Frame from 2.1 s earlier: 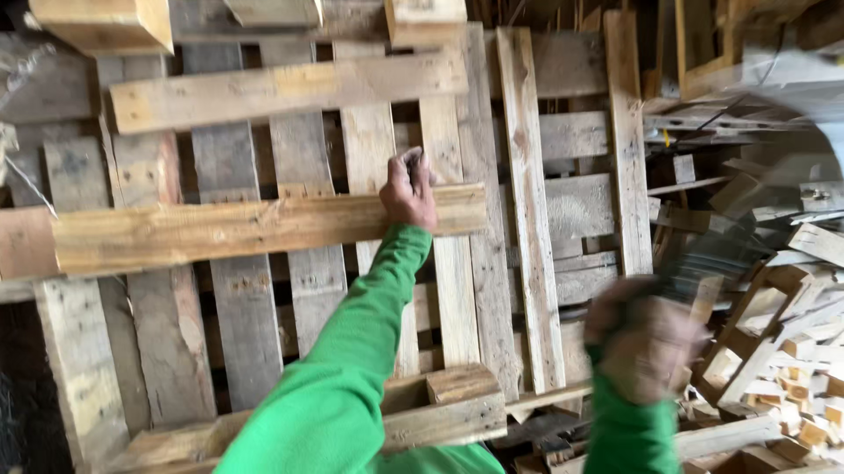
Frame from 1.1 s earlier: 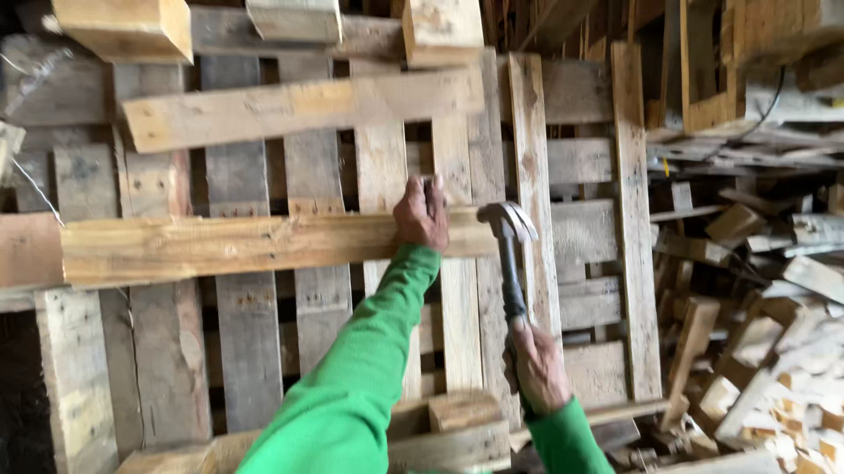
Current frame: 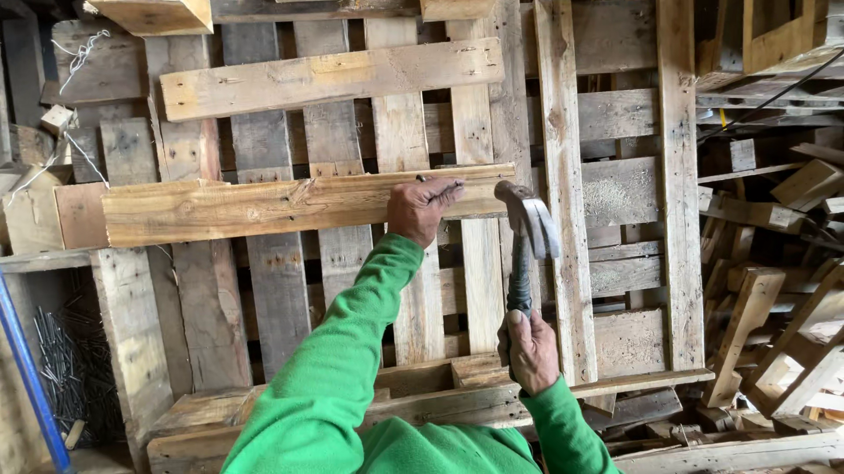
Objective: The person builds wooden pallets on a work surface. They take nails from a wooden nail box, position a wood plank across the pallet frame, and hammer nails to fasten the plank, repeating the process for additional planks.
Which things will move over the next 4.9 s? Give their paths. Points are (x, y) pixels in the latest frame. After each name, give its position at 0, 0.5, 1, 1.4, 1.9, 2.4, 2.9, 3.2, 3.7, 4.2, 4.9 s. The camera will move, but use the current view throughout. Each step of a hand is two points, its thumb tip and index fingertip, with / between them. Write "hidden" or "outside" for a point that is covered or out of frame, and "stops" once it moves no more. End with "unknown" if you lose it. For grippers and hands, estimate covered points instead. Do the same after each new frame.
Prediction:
claw hammer: (524, 257) (529, 266) (760, 414) (520, 258) (565, 232) (561, 223) (547, 224) (606, 250) (794, 335) (736, 221) (421, 225)
knotty golden wood plank: (306, 205) (306, 205) (304, 199) (305, 192) (303, 196) (308, 196) (305, 196) (305, 195) (301, 197) (301, 197) (302, 185)
handful of nails: (435, 191) (438, 188) (403, 167) (375, 149) (370, 152) (379, 157) (385, 155) (383, 151) (382, 155) (378, 154) (250, 177)
left hand: (464, 191)/(461, 179) (470, 202)/(468, 193) (396, 149)/(388, 122) (393, 151)/(395, 136) (380, 144)/(364, 129) (380, 143)/(376, 139) (387, 146)/(382, 139) (391, 148)/(381, 141) (389, 144)/(381, 153) (387, 143)/(379, 145) (207, 173)/(220, 180)
right hand: (513, 306)/(507, 326) (515, 321)/(505, 337) (730, 441)/(647, 360) (518, 313)/(509, 334) (562, 314)/(542, 329) (566, 305)/(554, 316) (544, 282)/(532, 296) (751, 367)/(692, 342) outside/(742, 341) (612, 300)/(585, 304) (410, 287)/(411, 306)

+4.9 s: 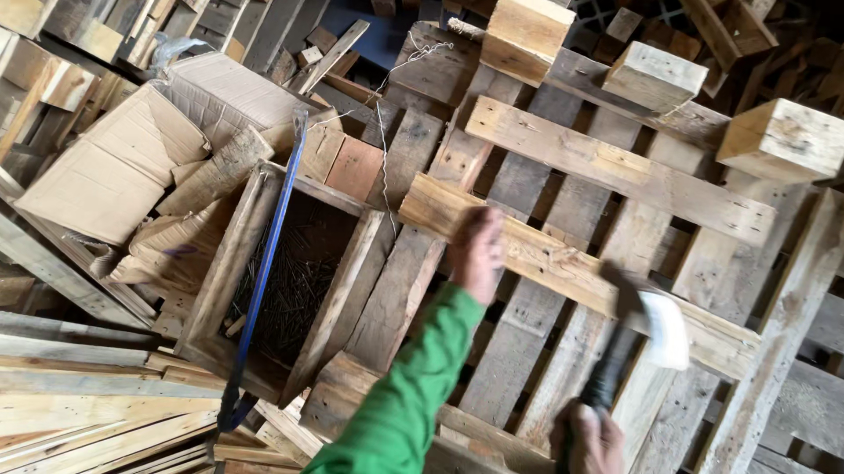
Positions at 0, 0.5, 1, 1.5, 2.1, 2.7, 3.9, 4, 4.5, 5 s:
claw hammer: (622, 349) (570, 359) (558, 273) (701, 309) (751, 352) (610, 253) (510, 266) (521, 271) (516, 290) (515, 278)
knotty golden wood plank: (567, 270) (567, 270) (567, 270) (547, 256) (557, 255) stops
handful of nails: (518, 234) (427, 203) (440, 205) (428, 186) (416, 169) (400, 168) (386, 236) (391, 244) (408, 251) (410, 214)
left hand: (494, 217)/(494, 224) (436, 197)/(433, 192) (462, 207)/(459, 196) (429, 161)/(426, 179) (443, 151)/(427, 166) (400, 153)/(394, 156) (367, 211)/(379, 205) (379, 219)/(388, 207) (399, 224)/(408, 225) (436, 209)/(431, 198)
right hand: (585, 400)/(567, 412) (542, 394)/(546, 388) (530, 335)/(523, 339) (595, 332)/(575, 318) (740, 311)/(676, 289) (565, 280)/(551, 287) (517, 314)/(518, 333) (526, 332)/(525, 353) (519, 340)/(518, 353) (518, 338)/(517, 353)

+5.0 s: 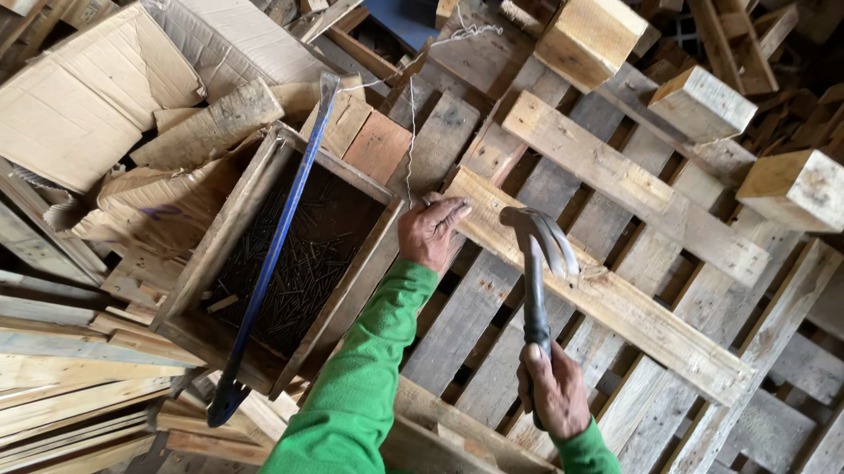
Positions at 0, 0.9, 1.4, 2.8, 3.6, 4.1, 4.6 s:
claw hammer: (534, 290) (549, 250) (524, 252) (759, 302) (726, 409) (626, 399) (464, 348)
handful of nails: (435, 208) hidden hidden (421, 247) hidden hidden hidden
left hand: (463, 208)/(461, 196) (430, 243)/(424, 236) (433, 244)/(424, 234) (430, 232)/(423, 231) (439, 382)/(443, 370) (454, 377)/(454, 363) (376, 371)/(390, 379)
right hand: (533, 350)/(524, 362) (558, 317)/(551, 329) (538, 296)/(533, 318) (605, 368)/(587, 341) (689, 448)/(659, 463) (602, 440)/(593, 457) (472, 394)/(475, 395)

